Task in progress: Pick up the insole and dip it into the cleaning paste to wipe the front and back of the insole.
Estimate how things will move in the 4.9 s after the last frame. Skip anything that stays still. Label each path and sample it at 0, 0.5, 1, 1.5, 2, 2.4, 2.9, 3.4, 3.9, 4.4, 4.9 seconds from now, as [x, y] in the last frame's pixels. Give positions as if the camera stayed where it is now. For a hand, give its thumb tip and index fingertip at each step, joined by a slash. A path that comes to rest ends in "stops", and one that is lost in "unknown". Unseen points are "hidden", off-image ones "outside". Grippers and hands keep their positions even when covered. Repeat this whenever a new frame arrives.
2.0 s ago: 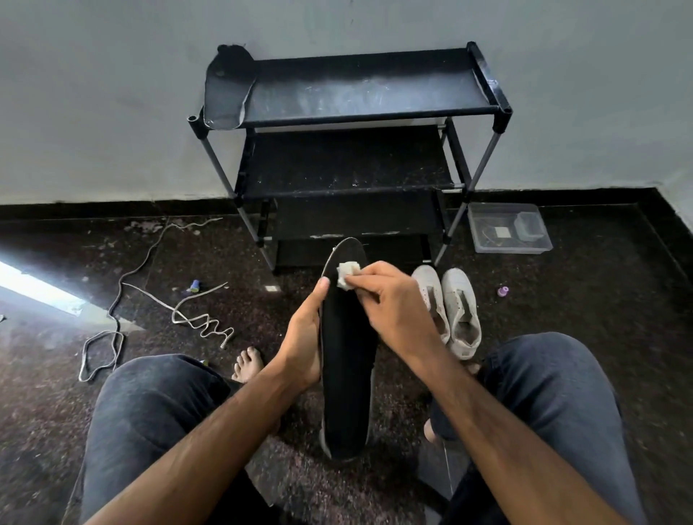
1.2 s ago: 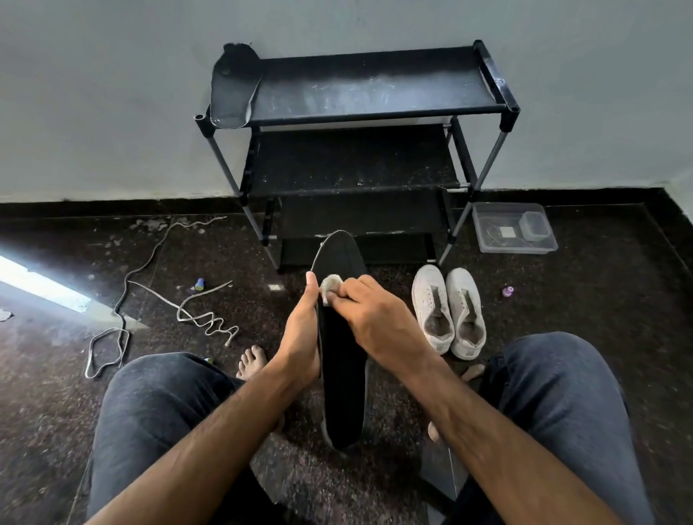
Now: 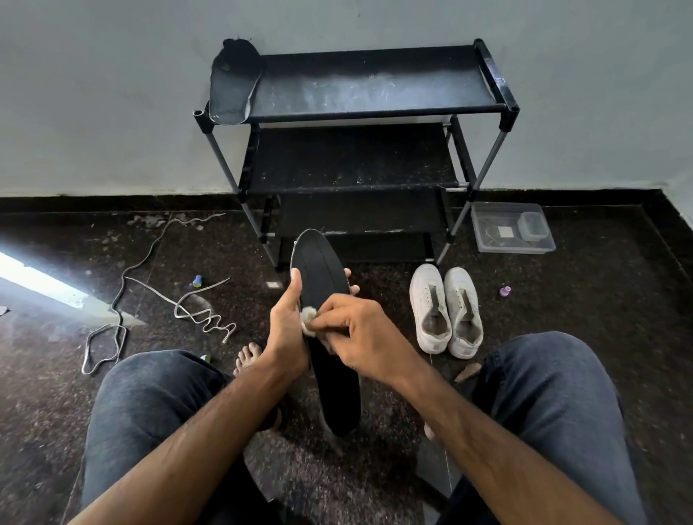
black insole with grey underside: [327, 336] [329, 320] [331, 322] [332, 323] [332, 312] [333, 323] [332, 313] [337, 315] [334, 314] [328, 287] [322, 288]
small crumpled white wipe: [309, 319] [323, 288] [326, 281] [323, 285] [354, 264] [327, 315] [321, 293] [325, 281] [336, 285] [309, 319] [310, 314]
left hand: [297, 269]/[340, 281] [299, 262]/[346, 272] [309, 273]/[344, 276] [313, 276]/[347, 280] [307, 274]/[336, 275] [305, 276]/[340, 282] [307, 271]/[341, 277] [318, 279]/[346, 284] [320, 282]/[339, 284] [304, 269]/[355, 305] [297, 272]/[346, 289]
right hand: [323, 329]/[307, 321] [330, 305]/[320, 295] [330, 297]/[324, 283] [332, 305]/[322, 288] [371, 277]/[360, 264] [338, 324]/[329, 322] [336, 306]/[321, 294] [339, 294]/[324, 282] [352, 298]/[339, 281] [322, 328]/[305, 320] [328, 322]/[310, 316]

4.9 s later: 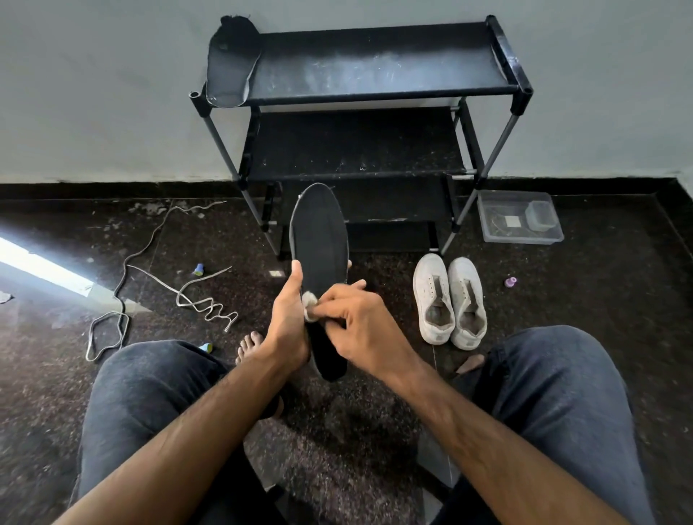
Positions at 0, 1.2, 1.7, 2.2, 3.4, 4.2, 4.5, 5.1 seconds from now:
black insole with grey underside: [323, 278] [316, 270] [336, 278] [323, 257] [297, 249] [288, 241] [310, 238] [331, 269]
small crumpled white wipe: [310, 305] [311, 315] [344, 264] [307, 316] [297, 316] [308, 345] [305, 287] [391, 238]
left hand: [297, 261]/[347, 280] [285, 259]/[331, 269] [330, 266]/[357, 272] [297, 259]/[337, 267] [280, 257]/[313, 256] [270, 252]/[309, 244] [288, 254]/[330, 258] [360, 288]/[326, 234]
right hand: [328, 314]/[310, 307] [330, 325]/[313, 317] [354, 281]/[345, 262] [325, 325]/[308, 317] [320, 327]/[301, 317] [333, 338]/[312, 334] [334, 296]/[314, 280] [394, 252]/[389, 234]

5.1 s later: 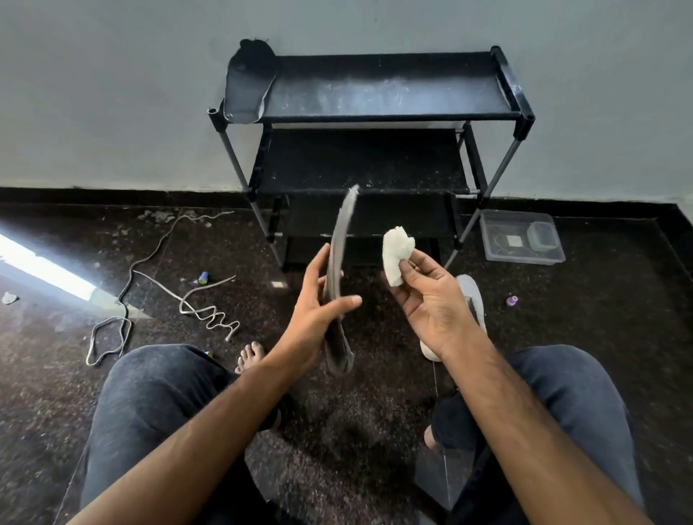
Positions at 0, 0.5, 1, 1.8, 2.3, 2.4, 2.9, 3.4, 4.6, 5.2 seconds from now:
black insole with grey underside: [337, 281] [360, 303] [347, 309] [344, 337] [355, 345] [357, 350] [349, 354] [352, 354] [355, 350] [339, 350]
small crumpled white wipe: [396, 253] [405, 258] [380, 274] [346, 270] [356, 272] [370, 264] [346, 277] [356, 270] [364, 266] [313, 328]
left hand: [364, 301]/[333, 247] [356, 295]/[342, 270] [354, 295]/[349, 265] [357, 311]/[349, 253] [368, 327]/[364, 256] [371, 331]/[369, 259] [370, 331]/[366, 260] [370, 334]/[374, 272] [368, 325]/[369, 272] [296, 269]/[346, 272]
right hand: [399, 267]/[394, 249] [407, 269]/[397, 257] [386, 279]/[377, 270] [352, 288]/[345, 266] [360, 282]/[354, 274] [373, 272]/[369, 265] [354, 288]/[344, 279] [369, 280]/[360, 263] [378, 278]/[370, 265] [332, 331]/[315, 323]

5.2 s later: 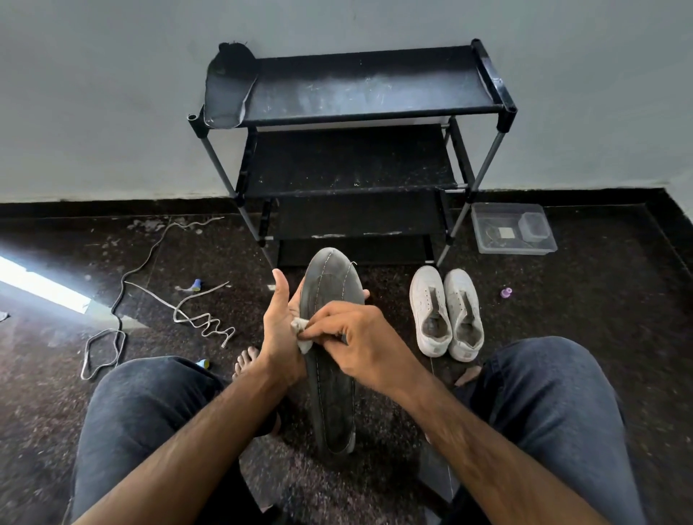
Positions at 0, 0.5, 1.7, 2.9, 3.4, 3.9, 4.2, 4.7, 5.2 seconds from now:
black insole with grey underside: [330, 353] [333, 342] [341, 346] [339, 357] [339, 354] [345, 354] [337, 350] [323, 336] [330, 330]
small crumpled white wipe: [302, 332] [321, 299] [334, 268] [339, 289] [352, 281] [379, 263] [337, 293] [315, 321] [330, 287]
left hand: [283, 273]/[335, 273] [308, 272]/[349, 277] [319, 271]/[363, 274] [322, 280]/[362, 289] [319, 276]/[359, 286] [318, 277]/[359, 287] [310, 269]/[359, 288] [298, 267]/[352, 288] [300, 269]/[352, 281]
right hand: [322, 334]/[304, 328] [335, 308]/[317, 296] [338, 280]/[331, 261] [348, 297]/[340, 289] [364, 294]/[359, 287] [387, 273]/[384, 271] [345, 303]/[337, 296] [326, 329]/[313, 321] [336, 296]/[328, 277]

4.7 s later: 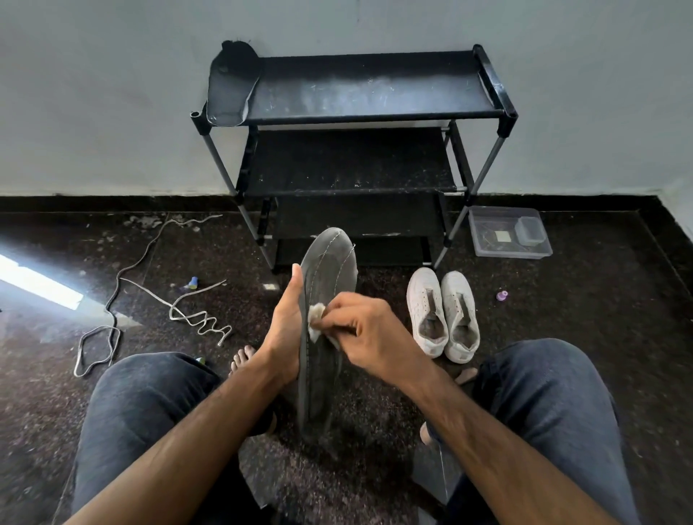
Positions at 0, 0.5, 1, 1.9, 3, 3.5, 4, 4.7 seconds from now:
black insole with grey underside: [324, 336] [330, 329] [327, 326] [326, 311] [333, 309] [334, 302] [322, 303] [314, 296]
small crumpled white wipe: [316, 320] [331, 286] [309, 331] [337, 278] [336, 278] [359, 257] [337, 315] [331, 318]
left hand: [300, 266]/[353, 288] [302, 268]/[353, 281] [309, 270]/[351, 291] [299, 262]/[354, 279] [313, 269]/[360, 281] [321, 277]/[353, 279] [296, 270]/[345, 282] [285, 266]/[335, 275]
right hand: [327, 328]/[315, 320] [338, 295]/[330, 277] [319, 337]/[305, 329] [347, 289]/[338, 271] [351, 287]/[338, 275] [375, 267]/[364, 254] [348, 319]/[335, 317] [346, 324]/[333, 318]

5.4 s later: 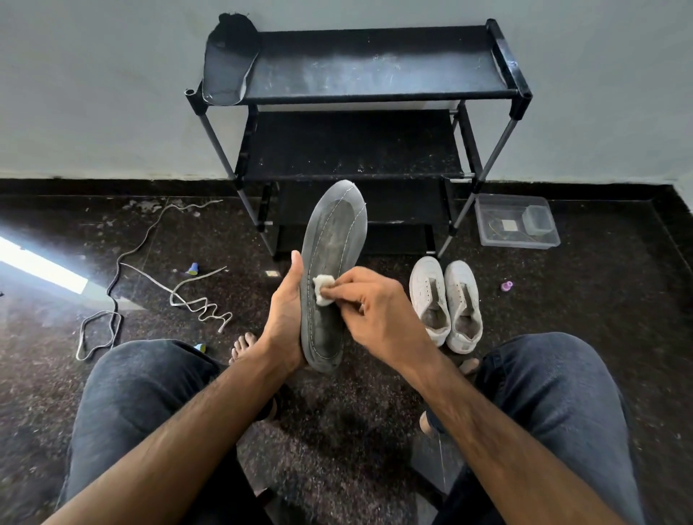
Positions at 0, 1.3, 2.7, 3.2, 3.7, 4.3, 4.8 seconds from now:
black insole with grey underside: [329, 273] [346, 264] [330, 259] [329, 243] [310, 234] [315, 232] [319, 246]
small crumpled white wipe: [324, 289] [338, 255] [321, 290] [304, 291] [334, 274] [319, 313] [322, 317]
left hand: [297, 253]/[355, 272] [315, 261]/[357, 268] [293, 249]/[343, 256] [290, 246]/[350, 262] [301, 250]/[324, 243] [292, 252]/[328, 252] [300, 258]/[333, 257]
right hand: [340, 299]/[324, 285] [349, 268]/[340, 245] [339, 290]/[323, 270] [322, 302]/[304, 286] [355, 276]/[340, 265] [335, 304]/[319, 297] [335, 309]/[320, 305]

